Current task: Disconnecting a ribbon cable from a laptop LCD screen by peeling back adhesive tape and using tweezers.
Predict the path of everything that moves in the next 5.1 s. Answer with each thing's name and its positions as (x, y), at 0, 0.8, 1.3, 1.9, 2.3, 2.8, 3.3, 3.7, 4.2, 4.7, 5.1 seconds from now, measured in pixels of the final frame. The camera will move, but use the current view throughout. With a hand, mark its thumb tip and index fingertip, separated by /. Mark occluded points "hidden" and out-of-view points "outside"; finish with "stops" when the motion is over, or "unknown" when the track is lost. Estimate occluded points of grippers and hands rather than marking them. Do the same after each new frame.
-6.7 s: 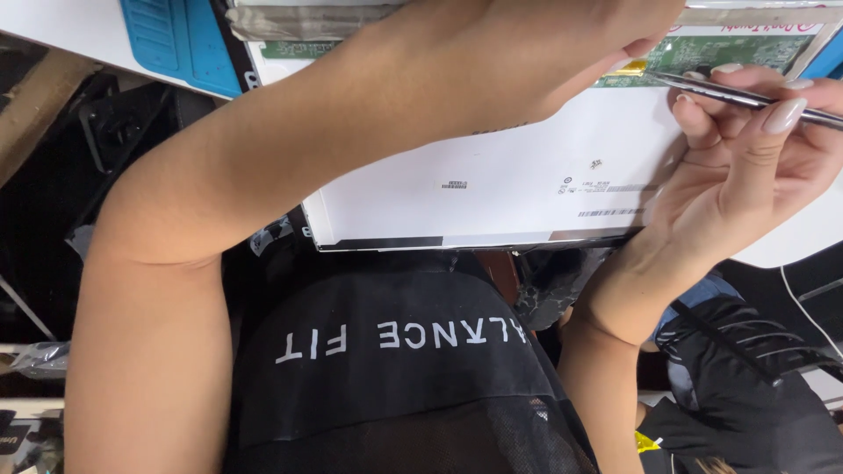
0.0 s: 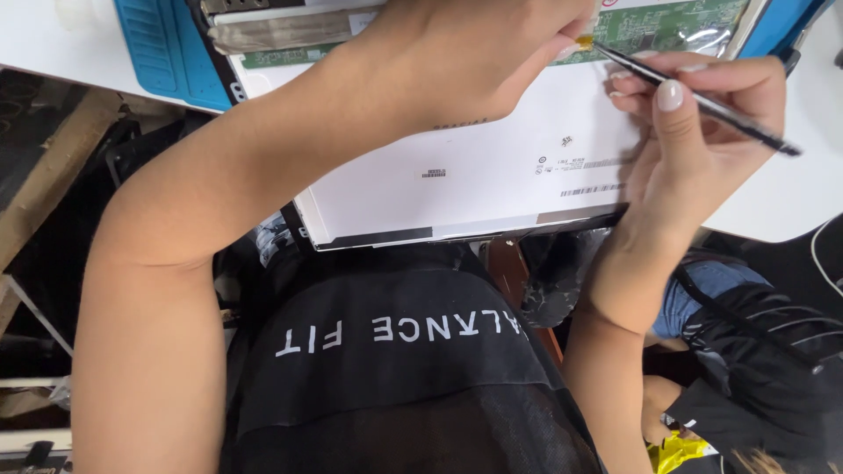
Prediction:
metal tweezers: (695, 97) (716, 59) (701, 65) (714, 59) (726, 52) (729, 42) (723, 49) (715, 54) (713, 52) (706, 57) (706, 56)
right hand: (668, 76)/(694, 81) (674, 39)/(689, 50) (735, 38)/(712, 55) (745, 36)/(740, 42) (748, 27)/(738, 32) (754, 17)/(753, 20) (753, 26)/(745, 38) (752, 26)/(741, 45) (752, 28)/(744, 42) (743, 42)/(738, 51) (747, 41)/(740, 49)

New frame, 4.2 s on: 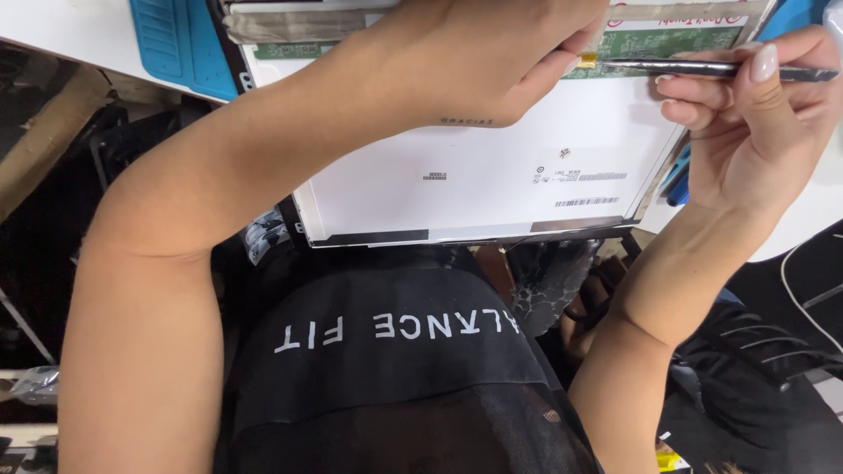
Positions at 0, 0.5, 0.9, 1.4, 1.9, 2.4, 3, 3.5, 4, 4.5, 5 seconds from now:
left hand: (554, 46)/(541, 54) (557, 40)/(545, 40) (558, 41)/(545, 43) (551, 46)/(542, 52) (552, 50)/(553, 56) (562, 48)/(559, 52) (577, 65)/(593, 41) (578, 45)/(571, 56) (562, 34)/(568, 49) (556, 32)/(558, 45) (585, 28)/(581, 44)
right hand: (762, 47)/(751, 62) (754, 60)/(745, 69) (756, 60)/(747, 68) (760, 56)/(752, 70) (763, 55)/(756, 69) (755, 47)/(724, 61) (761, 52)/(742, 58) (765, 56)/(752, 78) (766, 64)/(754, 74) (733, 71)/(741, 64) (743, 62)/(738, 65)

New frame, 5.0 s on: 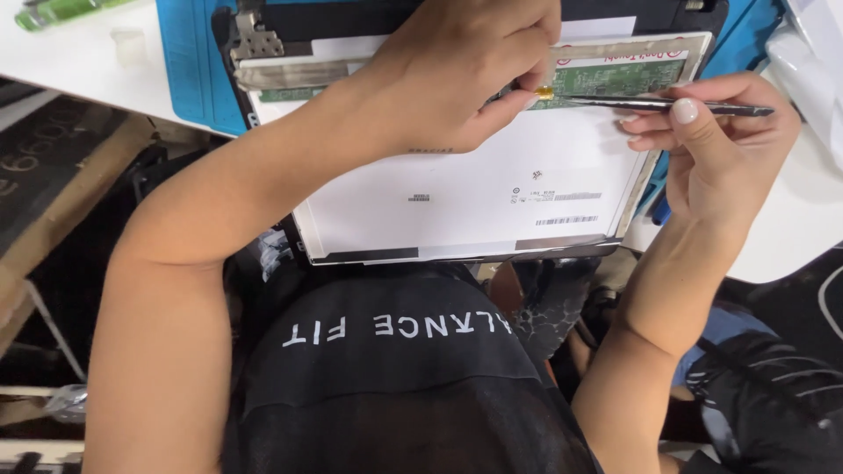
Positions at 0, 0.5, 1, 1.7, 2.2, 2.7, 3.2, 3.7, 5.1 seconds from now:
metal tweezers: (668, 105) (652, 114) (658, 109) (661, 104) (661, 103) (663, 96) (668, 102) (673, 106) (725, 72)
left hand: (519, 73)/(511, 87) (528, 75)/(527, 81) (536, 65)/(533, 79) (529, 68)/(530, 79) (528, 70)/(525, 82) (531, 74)/(526, 84) (528, 92)/(529, 84) (526, 77)/(519, 81) (413, 136)/(396, 132)
right hand: (675, 95)/(676, 97) (670, 96)/(672, 100) (680, 80)/(682, 92) (681, 78)/(682, 89) (679, 78)/(684, 91) (678, 74)/(679, 86) (683, 81)/(691, 93) (693, 83)/(681, 98) (669, 191)/(667, 166)

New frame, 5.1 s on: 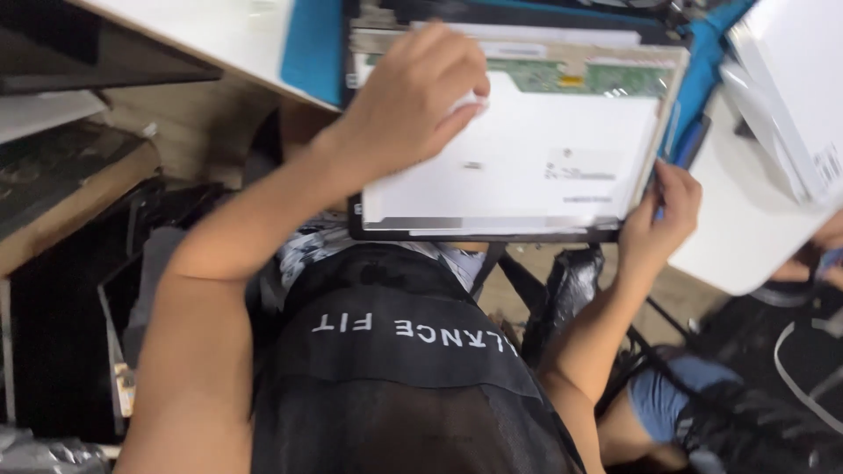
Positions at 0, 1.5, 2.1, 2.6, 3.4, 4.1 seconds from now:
left hand: (485, 103)/(479, 93) (375, 97)/(352, 83) (520, 100)/(542, 70) (523, 89)/(542, 64) (516, 70)/(544, 67) (516, 72)/(546, 73)
right hand: (661, 183)/(658, 163) (674, 171)/(664, 147) (601, 120)/(595, 94) (594, 121)/(574, 85) (594, 84)/(579, 86) (570, 90)/(569, 88)

